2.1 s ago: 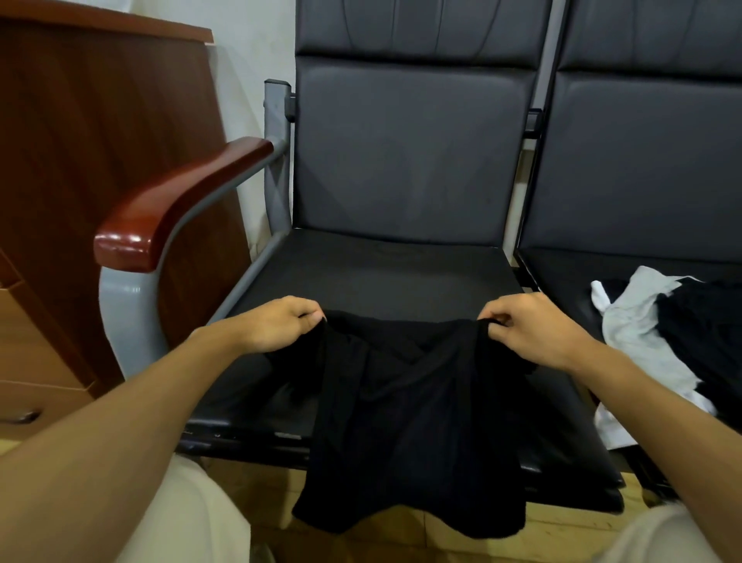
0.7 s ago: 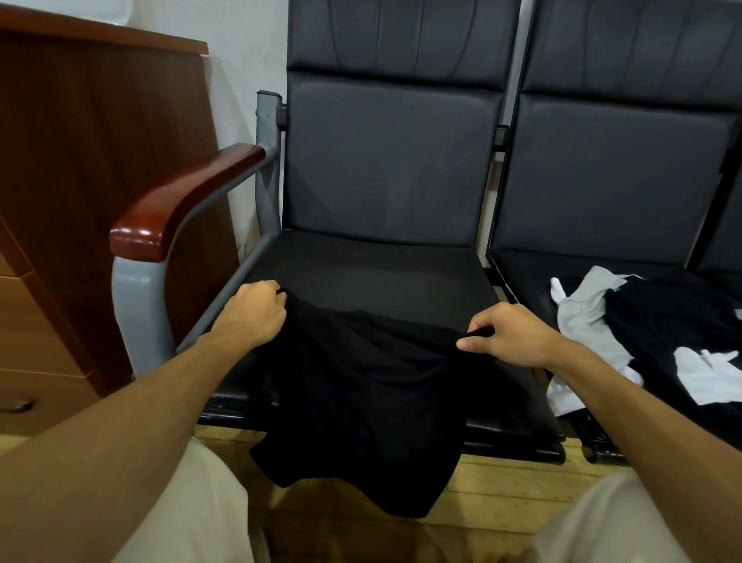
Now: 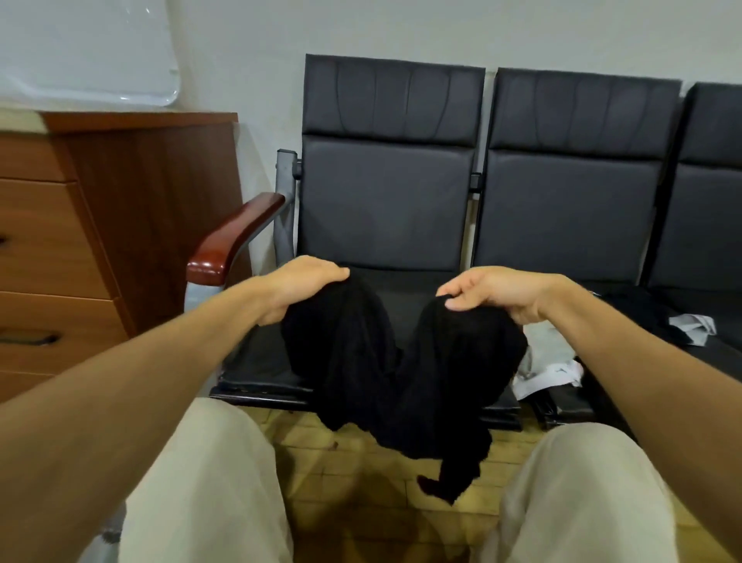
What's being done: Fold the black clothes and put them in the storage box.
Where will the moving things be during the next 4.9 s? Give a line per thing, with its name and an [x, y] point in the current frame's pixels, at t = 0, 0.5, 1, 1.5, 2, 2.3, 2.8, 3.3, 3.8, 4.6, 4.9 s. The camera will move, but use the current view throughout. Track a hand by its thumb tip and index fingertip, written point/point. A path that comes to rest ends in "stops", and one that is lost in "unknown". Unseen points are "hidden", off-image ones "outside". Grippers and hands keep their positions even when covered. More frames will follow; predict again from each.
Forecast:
black shirt: [406, 371] [376, 346] [395, 386] [395, 376] [383, 355] [378, 339] stops
left hand: [353, 273]/[351, 293] [279, 191]/[287, 202] [290, 223]/[299, 226] [304, 251]/[289, 254] [316, 239]/[305, 237] [325, 239]/[315, 234] [344, 310]/[343, 296] [355, 372]/[357, 349] [345, 370]/[345, 350] [328, 362]/[325, 358] [331, 358]/[326, 353]
right hand: [442, 315]/[434, 321] [512, 229]/[500, 222] [523, 250]/[509, 248] [489, 265]/[495, 275] [463, 246]/[467, 247] [443, 248]/[446, 248] [429, 306]/[427, 305] [436, 365]/[453, 365] [509, 366]/[508, 370] [450, 387]/[472, 385] [457, 412]/[452, 387]

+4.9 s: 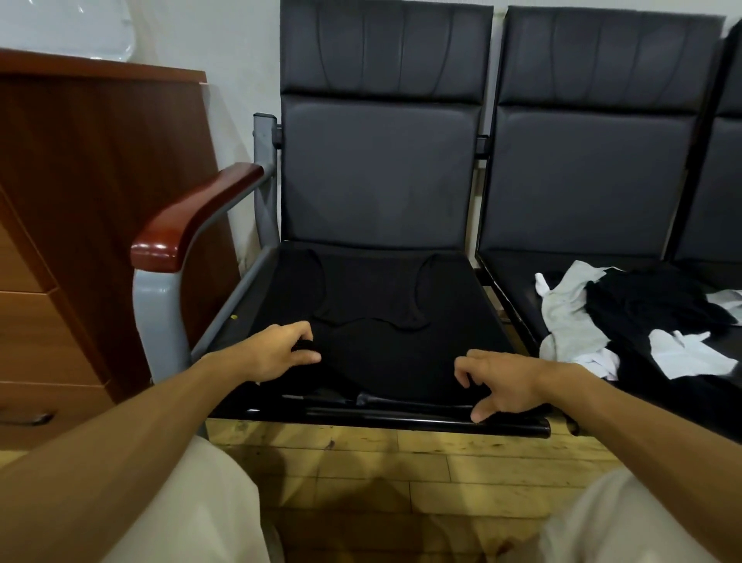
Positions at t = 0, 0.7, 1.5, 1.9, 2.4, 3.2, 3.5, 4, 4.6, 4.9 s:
black shirt: [373, 331] [370, 318] [369, 349] [364, 339] [367, 334] [359, 325] [368, 323] [369, 324] [358, 337] [358, 340]
left hand: [317, 355]/[311, 350] [249, 317]/[242, 325] [270, 310]/[267, 328] [247, 256]/[256, 271] [266, 260]/[265, 261] [385, 346]/[392, 330] [362, 344]/[368, 341] [363, 328]/[363, 338] [266, 305]/[237, 293] [254, 300]/[245, 297]
right hand: [470, 417]/[463, 387] [499, 326]/[503, 331] [480, 341]/[471, 347] [461, 285]/[457, 289] [452, 270]/[450, 271] [455, 319]/[462, 322] [482, 359]/[476, 354] [448, 326]/[437, 330] [341, 332]/[348, 306] [339, 346]/[346, 322]

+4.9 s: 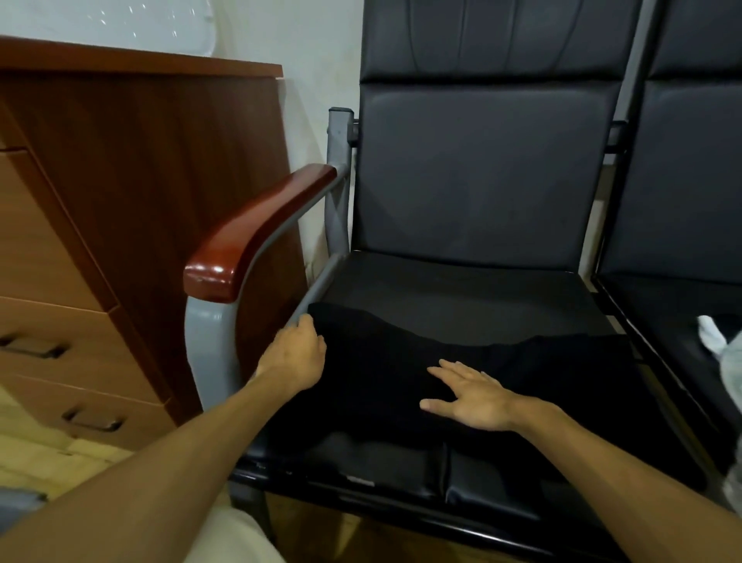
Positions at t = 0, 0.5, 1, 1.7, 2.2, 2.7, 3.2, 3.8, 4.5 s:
black shirt: [441, 389] [454, 420] [574, 425] [556, 421] [439, 415] [436, 414] [433, 413] [12, 463] outside
left hand: [319, 332]/[310, 326] [359, 333]/[362, 334] [547, 328]/[556, 330] [534, 432]/[532, 412] [376, 372]/[394, 378] [397, 390]/[379, 374] [390, 355]/[379, 376] outside outside
right hand: [419, 400]/[426, 363] [464, 386]/[459, 360] [741, 396]/[711, 364] [679, 383]/[638, 371] [561, 391]/[571, 401] [469, 399]/[498, 393] [471, 368]/[483, 367] [71, 361]/[59, 343] outside

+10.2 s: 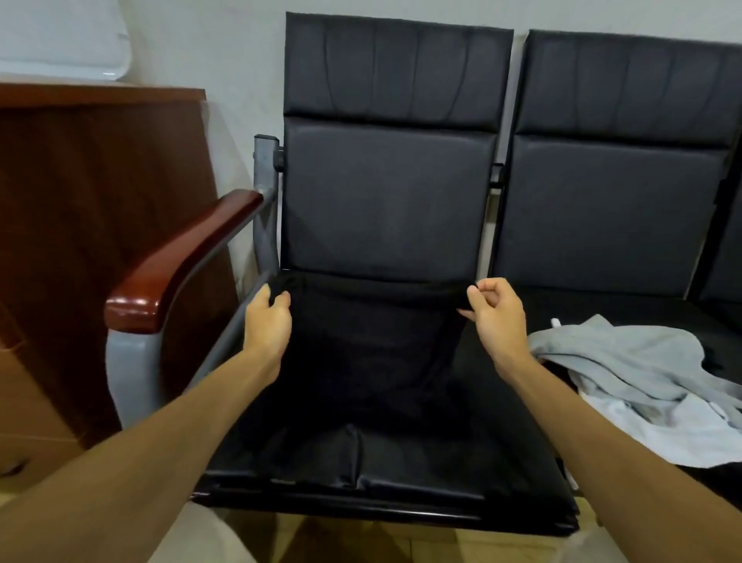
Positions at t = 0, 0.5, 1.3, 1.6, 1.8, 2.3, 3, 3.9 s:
black shirt: [371, 348] [373, 367] [393, 373] [400, 385] [381, 382] [383, 390] [414, 381] [392, 417]
left hand: [284, 292]/[279, 281] [338, 347]/[303, 314] [412, 391]/[395, 398] [376, 310]/[388, 320] [375, 323]/[382, 334] [390, 395]/[407, 401] [367, 401]/[367, 392] [313, 368]/[299, 391]
right hand: [470, 287]/[469, 289] [406, 415]/[412, 393] [468, 401]/[454, 403] [461, 440]/[442, 446] [436, 372]/[427, 391] [412, 370]/[407, 358] [489, 375]/[487, 340] [507, 412]/[488, 402]

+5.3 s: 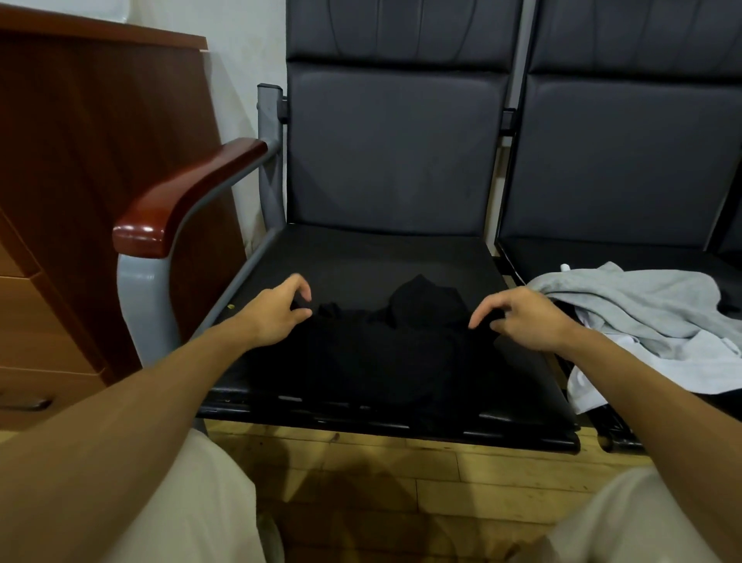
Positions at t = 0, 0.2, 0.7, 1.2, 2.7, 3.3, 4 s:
black shirt: [394, 354] [392, 352] [378, 351] [371, 336] [407, 319] [397, 379] [382, 389]
left hand: [309, 308]/[310, 300] [300, 326]/[314, 321] [283, 302]/[288, 307] [244, 279]/[244, 286] [284, 44]/[313, 85] [220, 233]/[234, 238] [248, 236]/[241, 235]
right hand: [494, 325]/[471, 328] [491, 366]/[466, 351] [461, 338]/[463, 340] [493, 286]/[489, 292] [512, 89]/[502, 118] [559, 205]/[568, 248] [494, 233]/[506, 233]

